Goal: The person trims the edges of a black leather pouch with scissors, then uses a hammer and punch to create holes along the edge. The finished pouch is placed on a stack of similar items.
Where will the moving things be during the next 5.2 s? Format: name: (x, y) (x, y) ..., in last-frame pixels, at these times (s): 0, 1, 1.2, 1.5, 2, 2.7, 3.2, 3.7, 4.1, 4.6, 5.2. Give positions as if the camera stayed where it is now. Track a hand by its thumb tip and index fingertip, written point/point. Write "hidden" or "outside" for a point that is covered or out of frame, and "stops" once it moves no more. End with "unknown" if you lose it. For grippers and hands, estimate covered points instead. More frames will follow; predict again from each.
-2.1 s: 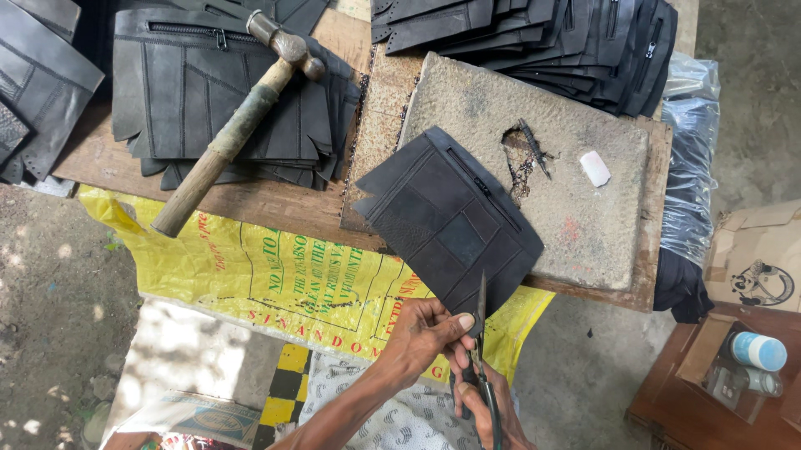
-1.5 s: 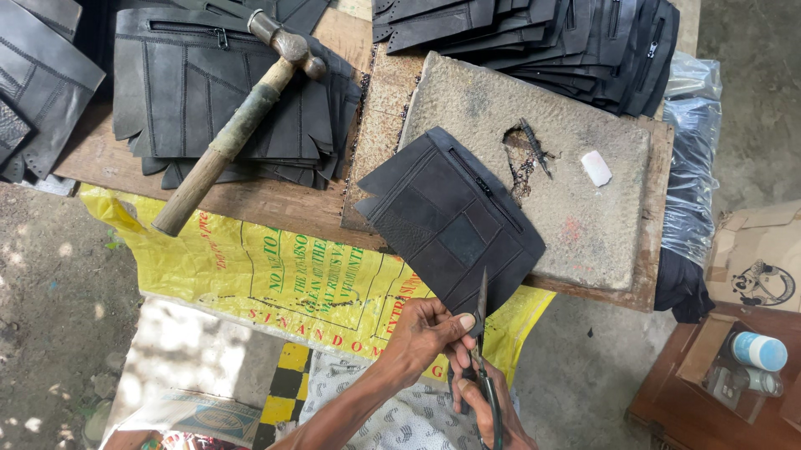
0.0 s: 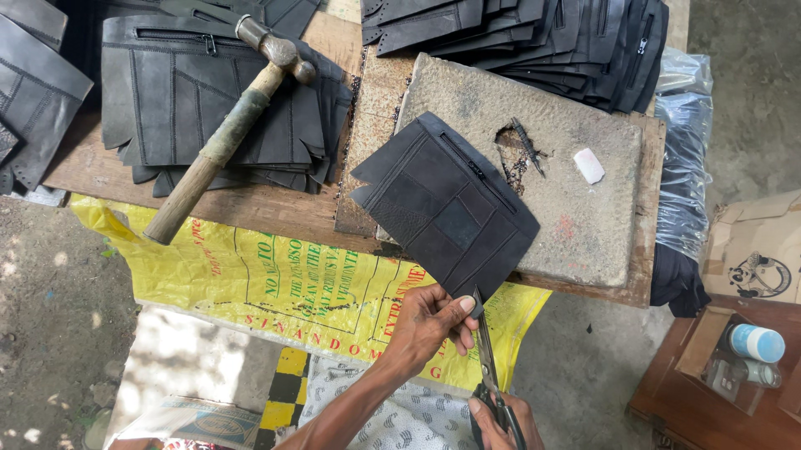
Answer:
black leather zippered pouch panel: (447, 210) (358, 166) (367, 187) (381, 190) (393, 173) (402, 172) (399, 176) (399, 178) (405, 181) (341, 122) (386, 174)
large black-handled scissors: (488, 379) (514, 324) (495, 253) (499, 248) (495, 319) (469, 331) (471, 327) (470, 328) (476, 333) (454, 360) (519, 209)
left hand: (469, 298)/(462, 313) (388, 220)/(390, 220) (396, 221)/(400, 227) (412, 236)/(403, 219) (422, 212)/(409, 201) (441, 210)/(430, 209) (441, 212)/(433, 213) (441, 212)/(435, 222) (450, 217)/(442, 222) (406, 182)/(368, 203) (410, 207)/(413, 207)
right hand: (477, 402)/(489, 423) (489, 352)/(480, 358) (455, 285)/(450, 292) (444, 276)/(450, 290) (480, 357)/(460, 343) (447, 352)/(442, 357) (447, 345)/(454, 363) (441, 349)/(453, 361) (451, 352)/(459, 369) (439, 387)/(451, 374) (467, 252)/(451, 234)

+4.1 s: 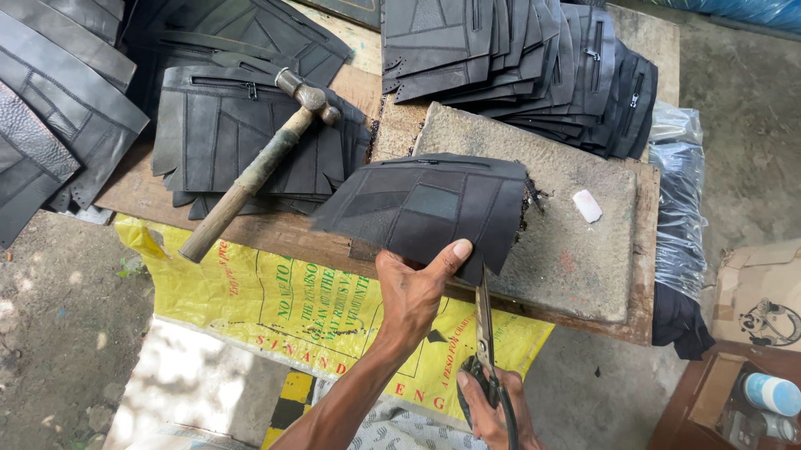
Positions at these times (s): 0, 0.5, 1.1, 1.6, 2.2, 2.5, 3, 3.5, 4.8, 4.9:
black leather zippered pouch panel: (425, 210) (376, 158) (409, 207) (345, 166) (391, 177) (405, 171) (440, 185) (434, 176) (473, 145) (465, 154)
large black-handled scissors: (486, 360) (463, 390) (532, 244) (506, 294) (535, 315) (575, 276) (607, 282) (662, 251) hidden hidden
thin metal hole punch: (533, 194) (533, 194) (533, 194) (533, 194) (533, 194) (533, 194) (533, 194) (533, 194) (635, 203) (631, 203)
left hand: (465, 243)/(457, 248) (425, 211)/(389, 229) (432, 231)/(434, 231) (401, 203)/(397, 196) (400, 220)/(382, 194) (398, 222)/(392, 203) (419, 252)/(410, 265) (422, 245)/(412, 265) (411, 157)/(398, 141) (406, 167)/(390, 145)
right hand: (460, 378)/(468, 396) (447, 416)/(459, 404) (480, 275)/(465, 259) (461, 318)/(462, 317) (533, 340)/(552, 334) (570, 320)/(604, 313) (603, 322)/(622, 301) (661, 280)/(671, 263) (613, 206)/(612, 204) (608, 205)/(608, 205)

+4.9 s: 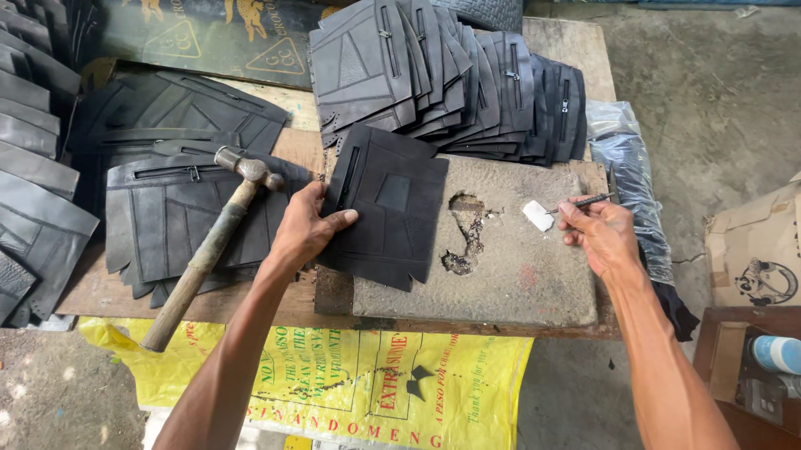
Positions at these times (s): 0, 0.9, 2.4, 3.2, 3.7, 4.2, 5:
black leather zippered pouch panel: (382, 206) (355, 203) stops
wooden-handled ball-peen hammer: (206, 251) (206, 251) (251, 273) (267, 292) (327, 227) (270, 304) (314, 280)
thin metal hole punch: (581, 202) (536, 243) (379, 263) (379, 265) (378, 266) (377, 271) (382, 256)
left hand: (354, 214)/(337, 195) (321, 189)/(301, 153) (333, 231)/(308, 232) (338, 253)/(320, 258) (357, 252)/(342, 237) (345, 278)/(320, 281) (354, 275)/(327, 272)
right hand: (565, 205)/(567, 204) (521, 249)/(529, 238) (379, 263)/(377, 266) (377, 274)/(378, 270) (379, 272)/(385, 267) (389, 253)/(388, 258) (381, 259)/(379, 263)

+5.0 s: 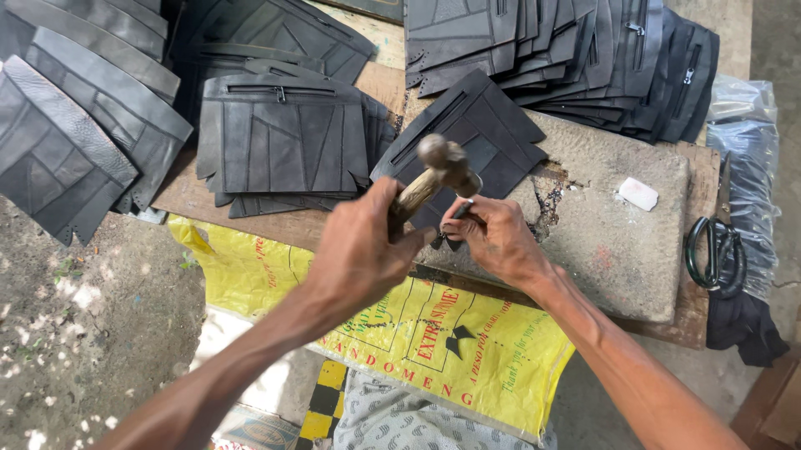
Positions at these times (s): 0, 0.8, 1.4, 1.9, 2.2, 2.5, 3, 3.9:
wooden-handled ball-peen hammer: (382, 228) (362, 203) (355, 228) (352, 256) (353, 242) (354, 238) (428, 177) (357, 227)
left hand: (424, 230)/(397, 221) (417, 195)/(386, 191) (435, 217)/(409, 219) (438, 229)/(405, 239) (430, 221)/(396, 227) (430, 221)/(395, 228) (456, 190)/(446, 177) (426, 207)/(394, 219)

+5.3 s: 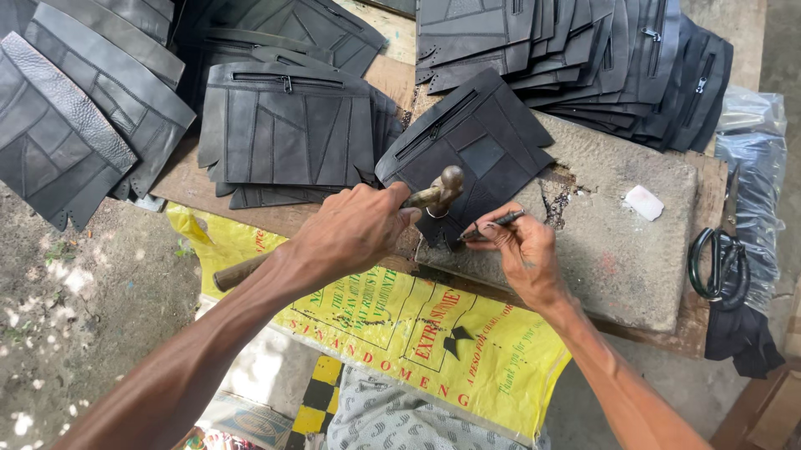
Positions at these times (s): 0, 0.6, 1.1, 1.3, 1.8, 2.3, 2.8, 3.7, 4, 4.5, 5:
wooden-handled ball-peen hammer: (344, 230) (387, 171) (382, 204) (399, 192) (374, 233) (376, 227) (377, 233) (376, 225) (413, 197) (371, 240) (371, 230)
thin metal hole punch: (493, 224) (475, 222) (478, 221) (474, 226) (468, 228) (462, 231) (466, 226) (472, 218) stops
left hand: (414, 209)/(393, 212) (464, 147)/(447, 153) (474, 188)/(446, 193) (489, 176)/(462, 180) (445, 220)/(429, 220) (469, 212)/(428, 214) (458, 218)/(432, 226) (461, 205)/(429, 209) (490, 186)/(455, 188) (443, 221)/(420, 223) (449, 214)/(417, 217)
right hand: (485, 222)/(479, 226) (469, 223)/(467, 230) (466, 226)/(466, 227) (465, 231)/(470, 230) (472, 221)/(464, 220) (469, 217)/(462, 217) (467, 225)/(465, 219) (469, 217)/(465, 218) (466, 222)/(478, 227) (468, 223)/(465, 217) (474, 211)/(467, 208)

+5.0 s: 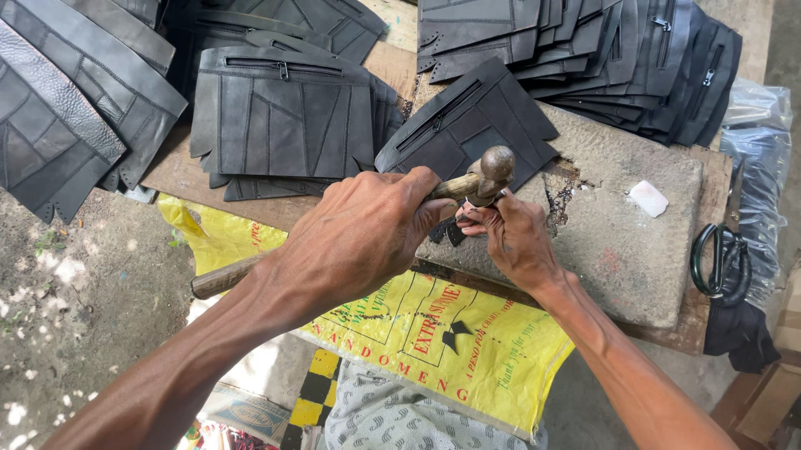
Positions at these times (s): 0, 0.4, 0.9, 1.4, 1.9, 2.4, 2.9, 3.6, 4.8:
black leather zippered pouch panel: (469, 135) (469, 135) (469, 135) (416, 177) (426, 148) (444, 138) stops
wooden-handled ball-peen hammer: (369, 225) (439, 178) (363, 227) (322, 166) (333, 96) (358, 127) (385, 207) (359, 240) (356, 227)
thin metal hole punch: (473, 215) (483, 212) (495, 208) (562, 207) (505, 210) (471, 211) (467, 215) hidden (456, 222)
left hand: (450, 209)/(417, 211) (490, 175)/(473, 163) (401, 210)/(378, 212) (348, 167)/(334, 147) (353, 87)/(372, 78) (435, 101)/(409, 106) (462, 201)/(442, 194) (442, 221)/(418, 226) (442, 208)/(418, 213)
right hand: (475, 205)/(467, 201) (468, 211)/(476, 214) (491, 203)/(485, 211) (563, 204)/(556, 200) (500, 208)/(490, 213) (472, 208)/(460, 214) (461, 218)/(458, 220) (467, 221)/(458, 208) (467, 213)/(459, 197)

